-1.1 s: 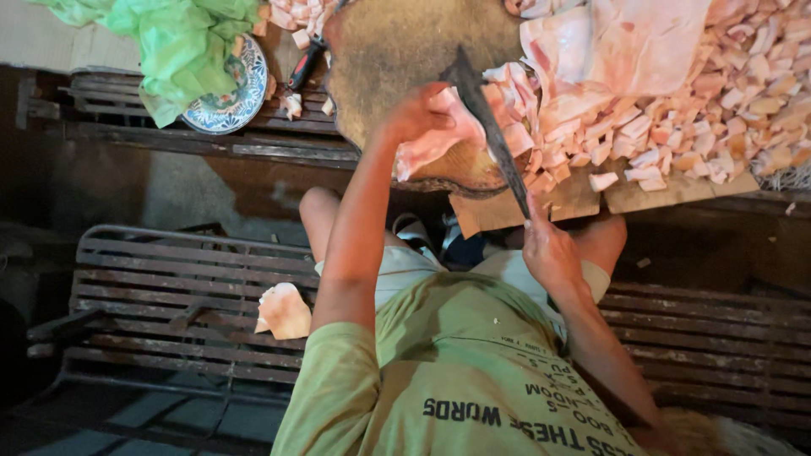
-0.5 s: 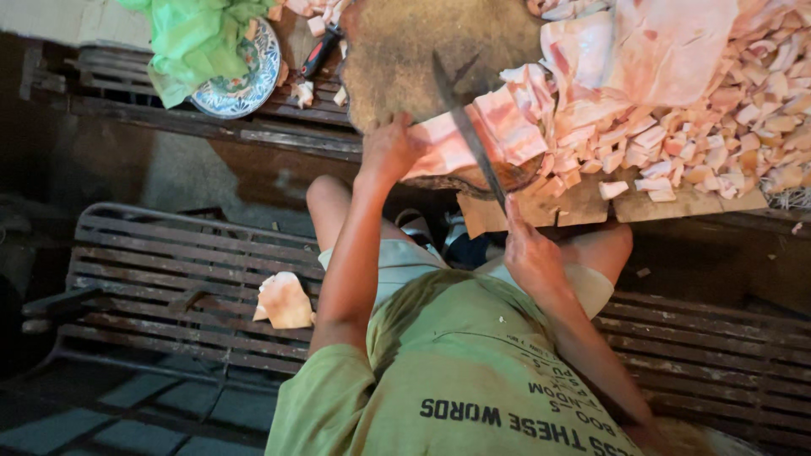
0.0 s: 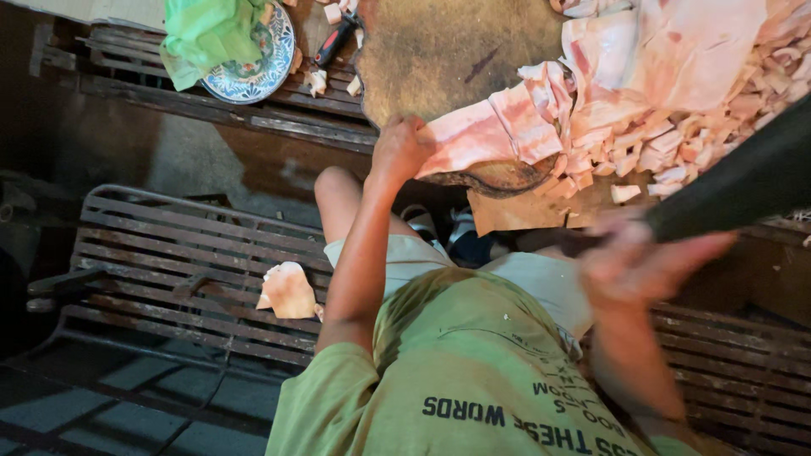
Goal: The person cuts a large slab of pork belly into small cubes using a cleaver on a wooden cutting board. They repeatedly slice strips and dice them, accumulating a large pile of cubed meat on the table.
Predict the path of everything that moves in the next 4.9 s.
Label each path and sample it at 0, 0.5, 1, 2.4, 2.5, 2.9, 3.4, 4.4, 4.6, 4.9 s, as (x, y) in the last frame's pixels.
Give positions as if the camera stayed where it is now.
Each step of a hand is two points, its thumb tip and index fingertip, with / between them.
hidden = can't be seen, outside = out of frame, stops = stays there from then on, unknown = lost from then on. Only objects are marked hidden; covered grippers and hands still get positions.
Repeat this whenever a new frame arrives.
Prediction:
long machete knife: (729, 190) (474, 107) (504, 125) (471, 128) (464, 110) (541, 156) (597, 177) (571, 166) (557, 172) (547, 169)
wide pork belly strip: (456, 139) (477, 146) (466, 133) (459, 152) (466, 154) (395, 60) stops
rectangular pork belly piece: (525, 124) (525, 124) (525, 124) (525, 124) (525, 124) (525, 124) (565, 124) (482, 54) (453, 23) (447, 33)
left hand: (432, 144)/(419, 128) (465, 162)/(466, 144) (453, 125)/(446, 113) (463, 159)/(464, 133) (466, 155)/(464, 125) (484, 124)/(464, 64) (483, 160)/(521, 112) (449, 70)/(445, 49) (489, 86)/(476, 50) (511, 95)/(501, 86)
right hand: (561, 221)/(581, 186) (510, 201)/(512, 162) (530, 215)/(539, 176) (500, 214)/(504, 169) (493, 203)/(500, 159) (540, 238)/(558, 206) (574, 249)/(590, 224) (555, 245)/(568, 219) (552, 246)/(567, 217) (544, 246)/(561, 213)

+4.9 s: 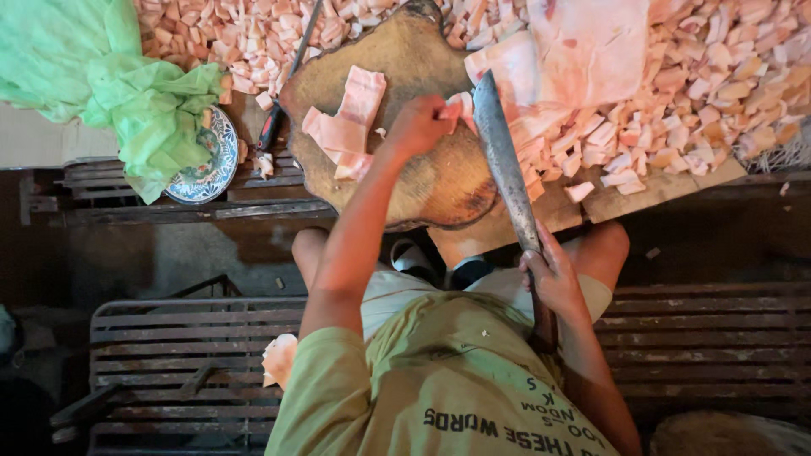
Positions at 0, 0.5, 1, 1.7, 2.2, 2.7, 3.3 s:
long machete knife: (509, 180) (537, 170) (486, 155) (487, 156) (510, 178) (564, 147) (560, 150)
narrow pork belly strip: (459, 111) (460, 163) (446, 177) (456, 179) (449, 181) (450, 183) (443, 186)
left hand: (453, 121)/(442, 116) (424, 195)/(435, 187) (432, 213)/(425, 184) (441, 199)/(451, 177) (415, 205)/(429, 191) stops
right hand: (527, 254)/(536, 218) (545, 258)/(563, 218) (533, 261)/(538, 229) (528, 254)/(530, 219) (537, 252)/(535, 223) (562, 256)/(585, 229) (561, 260)/(579, 236)

